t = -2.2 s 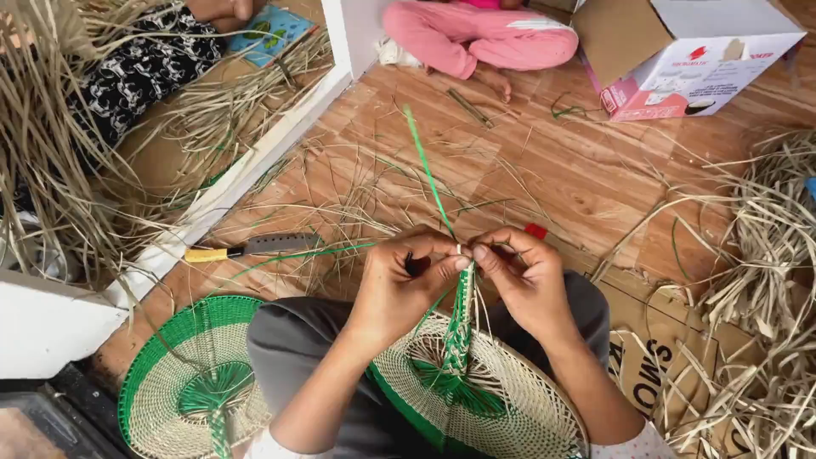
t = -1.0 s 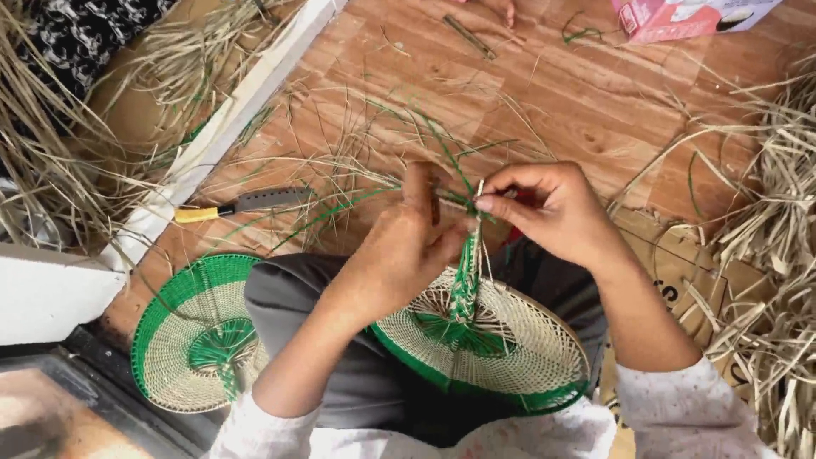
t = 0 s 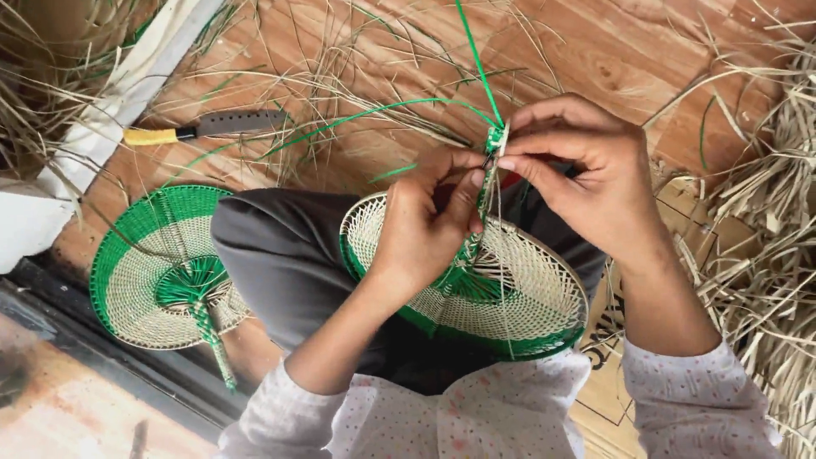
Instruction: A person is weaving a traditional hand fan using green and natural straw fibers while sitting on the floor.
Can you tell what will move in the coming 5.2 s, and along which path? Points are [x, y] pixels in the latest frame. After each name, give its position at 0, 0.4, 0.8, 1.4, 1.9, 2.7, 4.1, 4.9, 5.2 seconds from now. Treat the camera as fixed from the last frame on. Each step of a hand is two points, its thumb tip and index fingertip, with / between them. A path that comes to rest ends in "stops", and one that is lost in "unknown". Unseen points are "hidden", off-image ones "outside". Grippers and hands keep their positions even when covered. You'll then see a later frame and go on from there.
green and natural woven hand fan: [467, 268] [466, 267] [474, 267] [475, 288] [472, 308] [475, 330] [459, 338] [451, 325] [436, 321]
black-handled weaving awl: [449, 184] [458, 190] [448, 241] [435, 312] [424, 338] [431, 362] [414, 370] hidden hidden
left hand: [480, 175]/[486, 173] [494, 168]/[489, 185] [516, 165]/[505, 186] [501, 190]/[498, 201] [489, 210]/[480, 219] [491, 222]/[483, 234] [472, 235]/[489, 242] [481, 213]/[478, 220] [477, 205]/[465, 213]
right hand: [500, 157]/[499, 149] [521, 119]/[535, 113] [536, 102]/[548, 106] [493, 122]/[499, 124] [482, 140]/[489, 141] [489, 157]/[496, 159] [474, 172]/[479, 173] [476, 153]/[488, 155] [464, 156]/[478, 155]

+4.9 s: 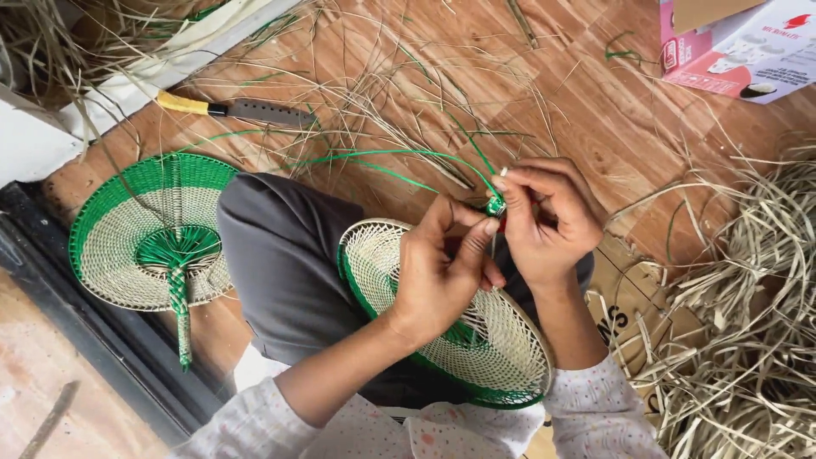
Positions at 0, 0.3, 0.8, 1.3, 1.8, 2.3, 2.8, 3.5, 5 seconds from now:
green and natural woven hand fan: [446, 314] [434, 307] [421, 300] [427, 300] [448, 288] [452, 290] [444, 292] [439, 292] [417, 281]
left hand: [492, 223]/[488, 229] [492, 214]/[480, 218] [484, 212]/[474, 212] [471, 225]/[482, 207] [463, 411]/[447, 418] [484, 249]/[498, 218] [479, 248]/[491, 227] [472, 238]/[475, 209] [476, 229]/[485, 224]
right hand: [501, 171]/[510, 175] [491, 171]/[502, 174] [490, 162]/[498, 165] [507, 159]/[515, 162] [523, 149]/[528, 148] [519, 156]/[524, 153] [514, 160]/[518, 157] [520, 160]/[524, 158] [544, 196]/[557, 184]

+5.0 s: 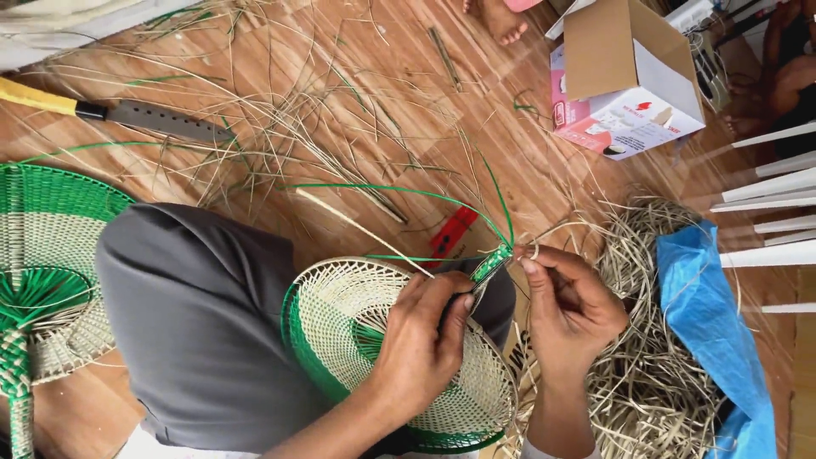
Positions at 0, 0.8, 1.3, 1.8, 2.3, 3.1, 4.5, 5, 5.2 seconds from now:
green and natural woven hand fan: [400, 352] [394, 350] [394, 353] [397, 365] [383, 342] [415, 365] [405, 354] [396, 354] [392, 353]
black-handled weaving awl: [449, 306] [444, 309] [441, 309] hidden hidden [446, 331] [439, 311] hidden hidden
left hand: [468, 298]/[474, 290] [466, 302]/[472, 289] [462, 291]/[471, 286] [463, 305]/[471, 301] [456, 289]/[457, 280] [470, 321]/[475, 302] [466, 291]/[472, 285] [462, 288]/[470, 285] [460, 287]/[468, 290]
right hand: [525, 263]/[539, 253] [523, 260]/[536, 254] [526, 262]/[531, 263] [537, 272]/[539, 265] [518, 244]/[521, 240] [531, 266]/[538, 261] [530, 258]/[540, 253] [528, 251]/[534, 251] [526, 253]/[533, 254]

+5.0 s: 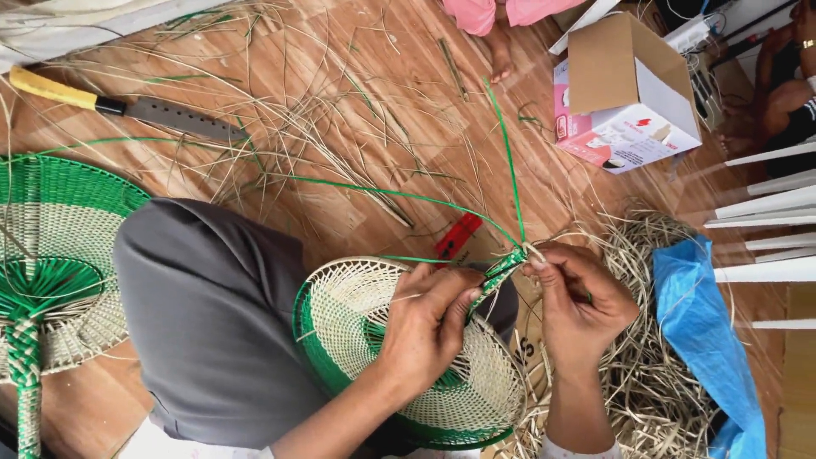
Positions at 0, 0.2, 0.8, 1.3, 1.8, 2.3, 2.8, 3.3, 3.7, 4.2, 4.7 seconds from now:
green and natural woven hand fan: [408, 351] [404, 350] [395, 352] [394, 351] [392, 351] [395, 353] [400, 359] [407, 359] [418, 358] [417, 358] [422, 367]
right hand: [536, 256]/[543, 256] [535, 257]/[541, 259] [541, 266]/[547, 268] [538, 270]/[541, 265] [534, 260]/[536, 256] [525, 267]/[534, 254] [527, 265]/[537, 255] [518, 267]/[523, 259] [504, 274]/[520, 264] [510, 275]/[513, 269] [492, 323]/[484, 309]

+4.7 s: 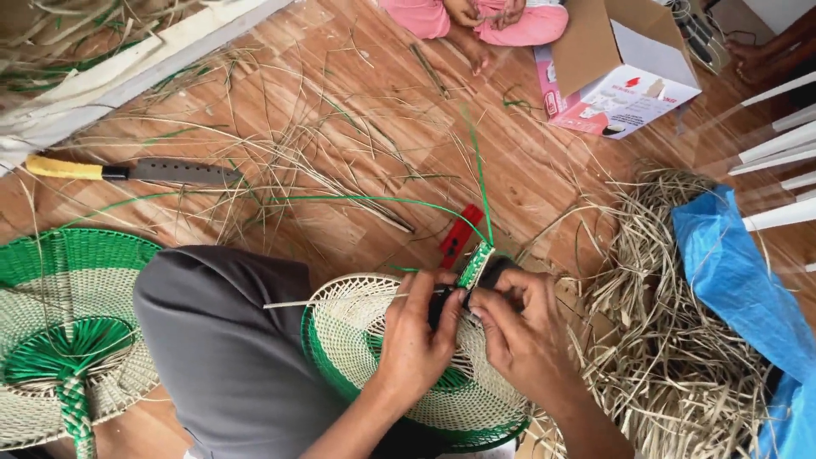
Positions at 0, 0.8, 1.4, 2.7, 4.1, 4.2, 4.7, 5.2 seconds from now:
green and natural woven hand fan: [418, 361] [462, 374] [473, 379] [445, 375] [430, 374] [430, 374] [433, 375] [437, 390]
black-handled weaving awl: [437, 305] [419, 310] [427, 275] [411, 310] [407, 285] [404, 290] [391, 314] [405, 304]
left hand: [459, 293]/[454, 284] [436, 295]/[448, 292] [470, 254]/[465, 273] [434, 303]/[437, 296] [418, 296]/[414, 283] [420, 297]/[421, 282] [436, 299]/[426, 311] [432, 290]/[431, 287]
right hand: [480, 308]/[471, 295] [510, 275]/[508, 271] [495, 279]/[493, 279] [465, 258]/[470, 254] [439, 254]/[444, 249] [441, 253]/[445, 246] [440, 253]/[447, 245] [459, 255]/[461, 247]

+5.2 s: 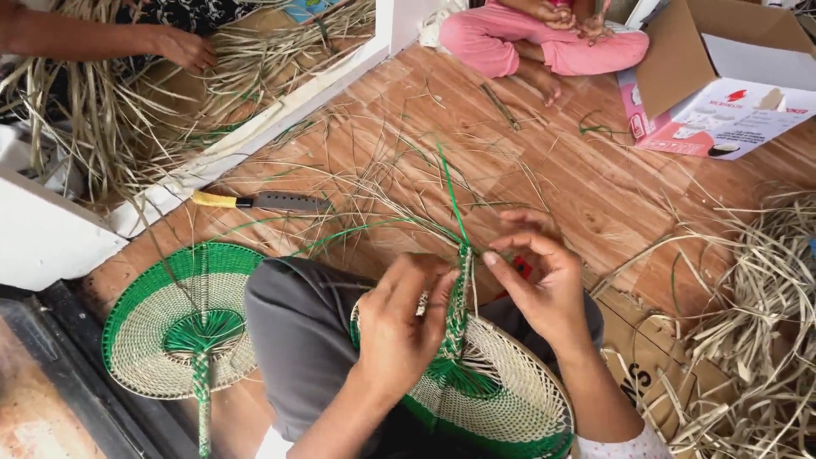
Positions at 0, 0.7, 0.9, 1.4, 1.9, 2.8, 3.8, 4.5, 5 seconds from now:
black-handled weaving awl: [439, 296] [457, 285] [463, 283] [464, 280] [464, 293] [462, 322] [448, 324] [454, 312] hidden
left hand: [450, 275]/[450, 273] [489, 279]/[476, 257] [492, 281]/[485, 254] [488, 276]/[483, 252] [499, 279]/[479, 252] [497, 300]/[508, 296] [485, 292]/[494, 297] [487, 288]/[485, 296] [479, 289]/[473, 299]
right hand: [489, 255]/[491, 248] [509, 265]/[501, 261] [520, 254]/[513, 247] [519, 277]/[517, 268] [495, 246]/[497, 241] [501, 265]/[502, 256] [486, 265]/[488, 256] stops

